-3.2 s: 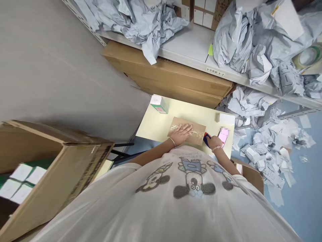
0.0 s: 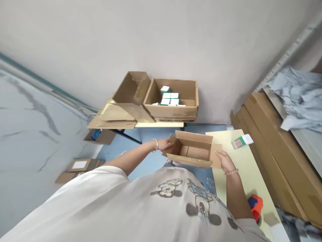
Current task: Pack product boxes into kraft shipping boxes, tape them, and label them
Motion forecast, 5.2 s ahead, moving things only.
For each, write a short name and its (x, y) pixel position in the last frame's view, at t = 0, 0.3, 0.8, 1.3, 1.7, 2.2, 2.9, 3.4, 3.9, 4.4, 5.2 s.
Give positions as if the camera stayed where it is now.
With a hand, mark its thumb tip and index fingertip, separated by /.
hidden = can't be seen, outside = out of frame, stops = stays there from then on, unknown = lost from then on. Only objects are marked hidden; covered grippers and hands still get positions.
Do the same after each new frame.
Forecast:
small kraft shipping box: (192, 150) (150, 140) (123, 133) (107, 129) (107, 129) (111, 129) (123, 127) (150, 144) (207, 176) (230, 174) (235, 167)
crumpled clear plastic padding: hidden (136, 100) (136, 100) (150, 105) (153, 106) (154, 101) (155, 89) (172, 154) (206, 172) (221, 173) (221, 173)
left hand: (175, 144)/(170, 146) (128, 141)/(132, 145) (108, 133)/(110, 139) (97, 131)/(100, 137) (97, 132)/(99, 138) (98, 131)/(102, 137) (104, 125)/(110, 130) (143, 128)/(146, 134) (202, 153)/(200, 154) (229, 156)/(226, 156) (239, 143)/(250, 143)
right hand: (214, 151)/(212, 151) (173, 135)/(176, 136) (117, 89)/(124, 86) (139, 109)/(144, 104) (143, 109)/(145, 104) unknown

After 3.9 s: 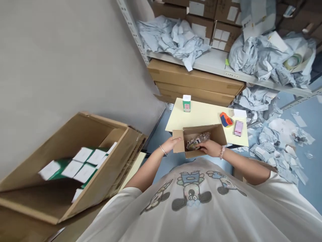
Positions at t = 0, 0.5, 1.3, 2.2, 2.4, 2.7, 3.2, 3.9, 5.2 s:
small kraft shipping box: (200, 141) (204, 122) (201, 117) (203, 116) (204, 115) (204, 115) (203, 116) (206, 114) (209, 117)
orange and blue tape dispenser: (226, 120) (226, 120) (226, 120) (226, 120) (226, 120) (226, 120) (226, 120) (226, 120) (217, 107)
green and white product box: (187, 103) (187, 103) (186, 103) (202, 119) (203, 118) (205, 115) (205, 115) (205, 115) hidden
crumpled clear plastic padding: (197, 141) (201, 129) (201, 129) hidden hidden hidden hidden hidden hidden
left hand: (182, 138)/(182, 141) (193, 116)/(192, 119) (186, 103)/(189, 96) (196, 124)/(199, 116) unknown
right hand: (201, 149)/(193, 147) (211, 137)/(211, 117) (207, 130)/(208, 112) (206, 130)/(208, 111) (206, 128)/(209, 111) (228, 115)/(232, 112) (216, 128)/(210, 120) (215, 120)/(215, 121) (222, 100)/(223, 109)

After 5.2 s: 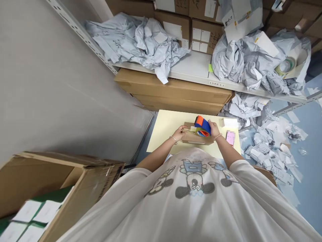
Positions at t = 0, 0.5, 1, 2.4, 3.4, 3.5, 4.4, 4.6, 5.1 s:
orange and blue tape dispenser: (203, 126) (199, 128) (196, 129) (214, 132) hidden hidden (217, 132) stops
left hand: (188, 132)/(188, 128) (190, 121)/(189, 128) (187, 124)/(184, 128) (185, 128)/(183, 127) (193, 137)/(194, 128) (193, 137)/(194, 128) (194, 146)/(194, 129) (194, 145)/(197, 127) (197, 130)/(195, 131)

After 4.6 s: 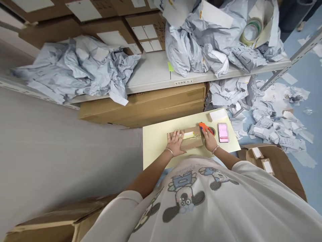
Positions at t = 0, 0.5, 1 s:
orange and blue tape dispenser: (206, 129) (208, 128) (215, 142)
left hand: (185, 152)/(183, 132) (183, 137)/(183, 136) (195, 127)/(195, 129)
right hand: (204, 138)/(200, 130) (211, 133)/(210, 133) (222, 138)/(220, 146)

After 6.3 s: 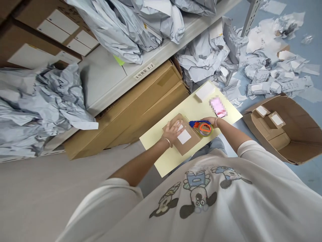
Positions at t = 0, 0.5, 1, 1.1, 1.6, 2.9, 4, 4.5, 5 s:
small kraft shipping box: (181, 134) (182, 132) (179, 125) (179, 124) hidden (181, 120) (185, 130) stops
orange and blue tape dispenser: (201, 127) (207, 124) (207, 139) (208, 138) (211, 126) (195, 143) (92, 62) (88, 70) (89, 67)
left hand: (182, 146)/(184, 128) (178, 143)/(186, 125) (182, 138)/(178, 115) (184, 137)/(177, 115) unknown
right hand: (199, 119)/(200, 123) (208, 118)/(207, 122) (208, 132)/(206, 137) (208, 130)/(206, 135) (215, 122)/(210, 124) (183, 130)/(188, 133) (110, 81)/(106, 70) (94, 76)/(76, 60) (193, 118)/(194, 119)

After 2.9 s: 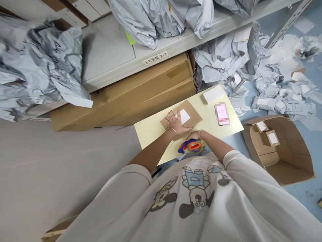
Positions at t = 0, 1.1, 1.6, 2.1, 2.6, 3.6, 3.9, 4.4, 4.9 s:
small kraft shipping box: (182, 119) (184, 130) (184, 130) (182, 130) (185, 122) (192, 124) (191, 123) (191, 123) (192, 125)
orange and blue tape dispenser: (191, 146) (101, 36) (95, 42) (96, 39) stops
white shipping label: (214, 94) (214, 94) (214, 94) (214, 94) (214, 94) (214, 94) (214, 94) (212, 91) (207, 94)
left hand: (191, 129)/(177, 110) (170, 139)/(168, 140) (157, 147)/(155, 149) unknown
right hand: (182, 130)/(185, 134) (118, 63)/(116, 50) (100, 51)/(83, 28) (195, 120)/(196, 121) (200, 118)/(202, 117) (192, 103)/(192, 97) (216, 93)/(225, 90) (221, 89)/(221, 90) (202, 100)/(199, 99)

